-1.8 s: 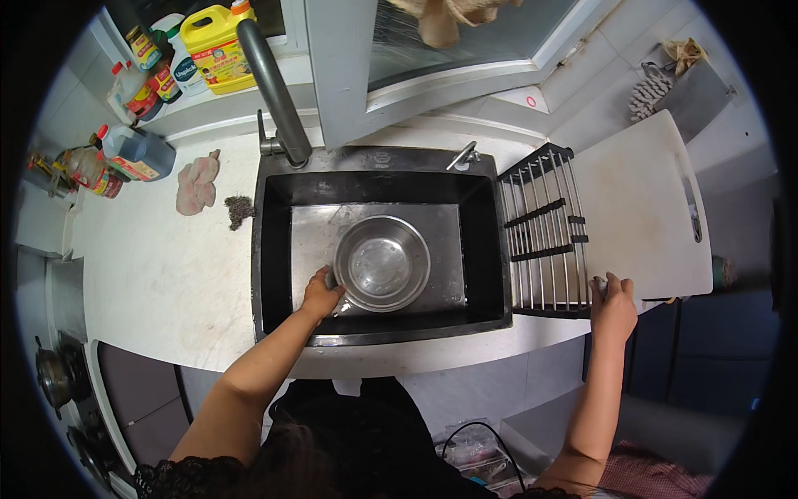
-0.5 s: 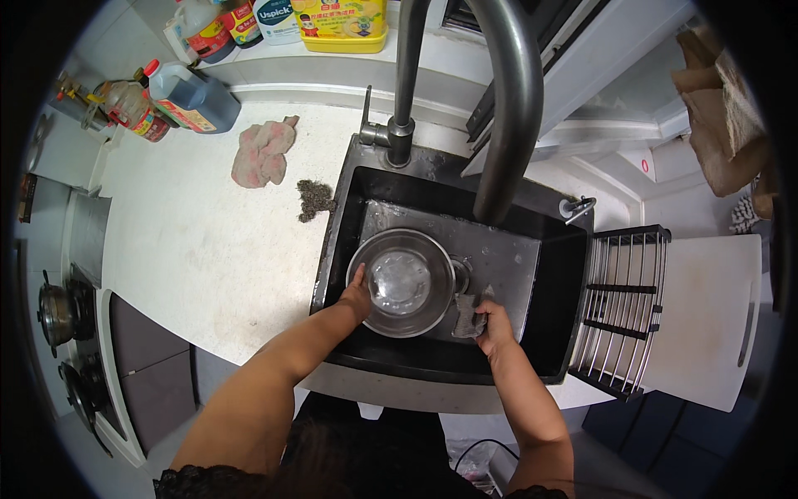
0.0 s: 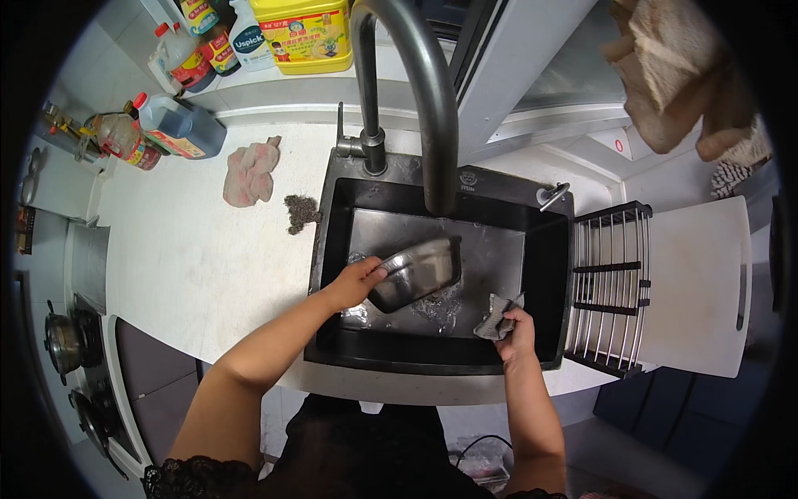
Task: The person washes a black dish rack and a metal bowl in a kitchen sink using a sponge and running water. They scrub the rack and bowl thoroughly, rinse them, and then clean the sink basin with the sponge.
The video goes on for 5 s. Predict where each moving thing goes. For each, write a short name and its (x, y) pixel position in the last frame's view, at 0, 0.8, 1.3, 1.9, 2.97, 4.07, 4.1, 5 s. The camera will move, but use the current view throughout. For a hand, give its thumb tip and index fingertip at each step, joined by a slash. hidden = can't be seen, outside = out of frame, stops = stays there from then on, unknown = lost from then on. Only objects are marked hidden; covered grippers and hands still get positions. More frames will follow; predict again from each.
stainless steel bowl: (415, 273) (419, 276) (413, 276) (405, 278) (393, 261) (398, 267) (397, 265) (398, 273)
gray scrubbing sponge cloth: (499, 317) (450, 254) (443, 242) hidden (400, 255) (431, 246) (427, 249) (423, 244)
left hand: (384, 274)/(387, 276) (339, 136)/(344, 116) (402, 245)/(394, 254) (372, 256)/(374, 279) (373, 253)/(374, 276) (367, 250)/(378, 268) (367, 248)/(377, 266) (387, 253)/(384, 273)
right hand: (507, 312)/(500, 298) (442, 263)/(460, 258) (436, 239)/(448, 234) (426, 244)/(430, 236) (396, 272)/(408, 256) (430, 253)/(434, 238) (426, 258)/(432, 242) (407, 270)/(420, 251)

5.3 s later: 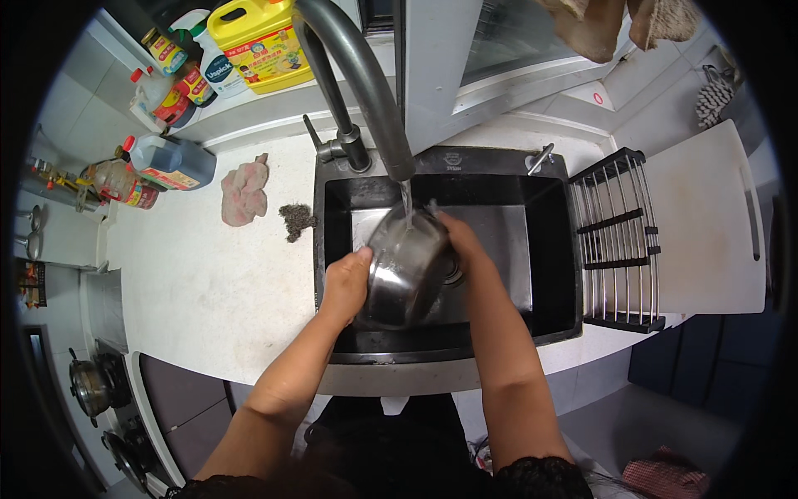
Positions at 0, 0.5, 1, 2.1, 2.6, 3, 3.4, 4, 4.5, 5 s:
stainless steel bowl: (407, 266) (407, 231) (407, 267) (399, 280) (390, 271) (391, 258) (365, 260) (199, 215) (201, 134) (254, 95)
gray scrubbing sponge cloth: (434, 211) (442, 237) hidden (443, 249) (493, 241) (494, 254) (475, 251) (288, 87) outside outside
left hand: (365, 248)/(376, 264) (375, 221)/(392, 220) (347, 261)/(366, 259) (393, 224)/(392, 202) (337, 236)/(347, 261) (310, 259)/(338, 264) (286, 259)/(314, 270) (157, 248)/(181, 251) (170, 108)/(189, 124) (274, 18)/outside
right hand: (441, 216)/(427, 225) (414, 249)/(431, 232) (457, 260)/(462, 254) (424, 269)/(429, 262) (491, 222)/(493, 227) (503, 214)/(490, 230) (479, 234)/(475, 244) (308, 40)/(310, 51) outside outside

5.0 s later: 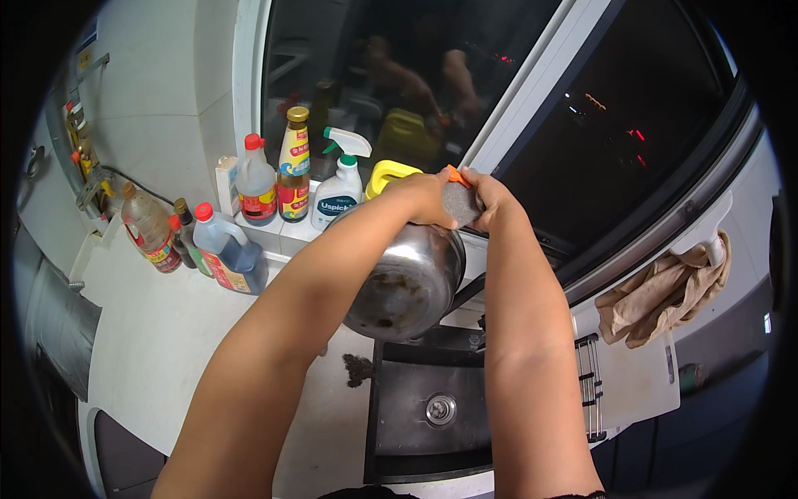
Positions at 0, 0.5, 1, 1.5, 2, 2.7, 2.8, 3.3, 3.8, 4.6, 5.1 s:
stainless steel bowl: (399, 274) (392, 262) (388, 278) (372, 405) (449, 439) (470, 446) (462, 444) (467, 449) (466, 443) (466, 432) (451, 424)
gray scrubbing sponge cloth: (460, 202) (468, 206) (469, 207) (478, 387) (483, 409) (484, 392) (474, 399) (474, 404) (482, 418) (475, 411) (474, 415)
left hand: (452, 228)/(443, 168) (442, 227)/(450, 173) (436, 231)/(413, 209) (337, 381)/(337, 394) (413, 434)/(420, 444) (445, 447)/(436, 455) (439, 440)/(432, 449) (453, 447)/(441, 447) (447, 434)/(441, 437) (450, 429)/(439, 438) (412, 412)/(422, 425)
right hand: (464, 168)/(452, 181) (489, 201)/(470, 197) (512, 196)/(493, 189) (514, 379)/(486, 370) (481, 424)/(484, 397) (477, 408)/(477, 388) (465, 421)/(469, 399) (473, 415)/(475, 405) (467, 441)/(474, 429) (474, 425)/(483, 401) (467, 432)/(479, 406)

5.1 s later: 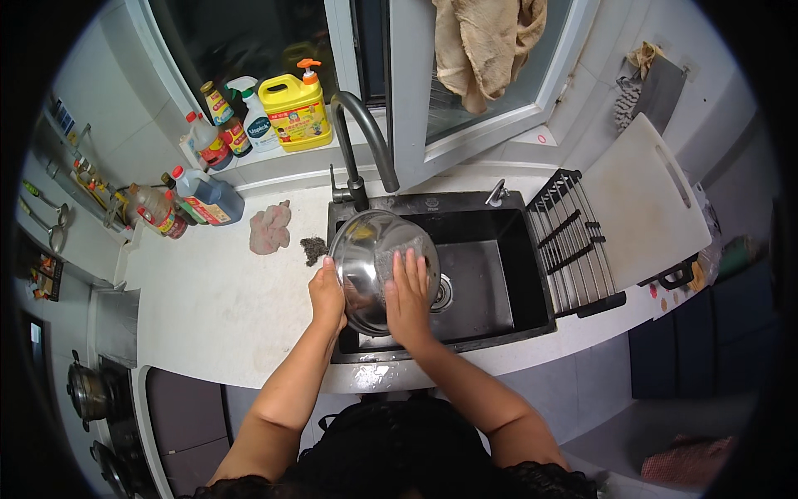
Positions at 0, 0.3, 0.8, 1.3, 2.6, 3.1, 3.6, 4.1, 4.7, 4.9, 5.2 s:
stainless steel bowl: (382, 272) (379, 271) (388, 274) (390, 272) (387, 281) (388, 283) (389, 281) (400, 284) (380, 271) (395, 292) (408, 290)
gray scrubbing sponge cloth: (401, 258) (397, 264) (395, 251) (421, 228) (412, 283) (421, 274) (424, 235) (427, 242) (433, 275) (401, 257) (442, 228)
left hand: (329, 258)/(347, 273) (324, 258)/(345, 266) (330, 259)/(350, 266) (332, 254)/(354, 257) (338, 263)/(359, 267) (335, 264)/(356, 267) (329, 267)/(350, 275) (338, 270)/(355, 285) (328, 263)/(345, 278) (364, 278)/(368, 293) (367, 291)/(360, 312)
right hand: (396, 277)/(408, 249) (393, 282)/(400, 252) (388, 275)/(390, 243) (409, 251)/(415, 224) (396, 297)/(406, 272) (418, 287)/(422, 263) (424, 252)/(429, 228) (424, 251)/(428, 230) (426, 284)/(439, 260) (401, 287)/(405, 258) (440, 240)/(437, 235)

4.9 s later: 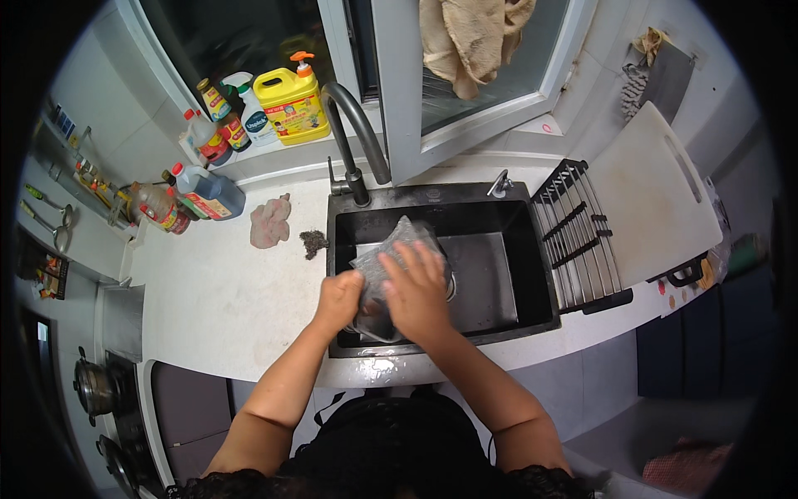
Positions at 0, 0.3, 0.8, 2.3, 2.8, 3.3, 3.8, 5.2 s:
stainless steel bowl: (390, 287) (403, 285) (399, 299) (393, 310) (398, 300) (398, 301) (385, 292) (381, 272)
gray scrubbing sponge cloth: (394, 251) (440, 220) (426, 236) (447, 254) (454, 262) (394, 265) (409, 252) (427, 239)
left hand: (358, 272)/(364, 287) (360, 286)/(354, 307) (359, 283)/(361, 304) (356, 268)/(359, 288) (346, 260)/(351, 278) (352, 243)/(357, 271) (361, 252)/(347, 273) (314, 265)/(338, 277)
right hand: (395, 282)/(398, 252) (437, 233)/(435, 228) (413, 247)/(422, 230) (444, 253)/(445, 254) (449, 258)/(457, 260) (394, 262)/(407, 254) (407, 253)/(411, 246) (424, 252)/(435, 228)

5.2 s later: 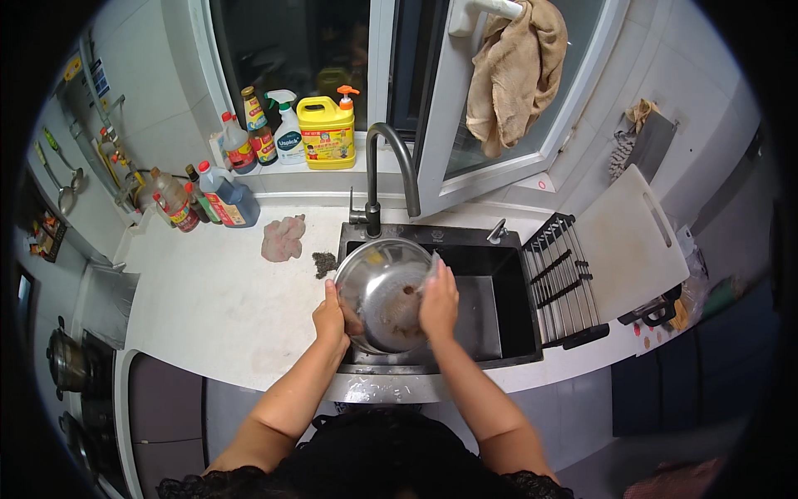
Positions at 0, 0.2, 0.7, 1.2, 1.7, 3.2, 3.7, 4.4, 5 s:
stainless steel bowl: (388, 296) (387, 293) (397, 296) (381, 293) (383, 300) (391, 301) (395, 311) (387, 309) (392, 314)
gray scrubbing sponge cloth: (433, 269) (385, 288) (379, 276) (416, 268) (413, 284) (450, 259) (440, 259) (401, 277) (416, 271)
left hand: (328, 281)/(347, 296) (323, 290)/(348, 296) (328, 294)/(354, 300) (320, 293)/(345, 298) (320, 290)/(343, 300) (316, 279)/(335, 289) (351, 277)/(346, 306) (346, 274)/(353, 295) (338, 274)/(356, 301)
right hand: (430, 280)/(440, 261) (374, 308)/(377, 277) (367, 297)/(364, 268) (392, 292)/(401, 261) (407, 292)/(421, 258) (442, 266)/(441, 249) (434, 265)/(446, 259) (411, 283)/(411, 277) (413, 284)/(412, 280)

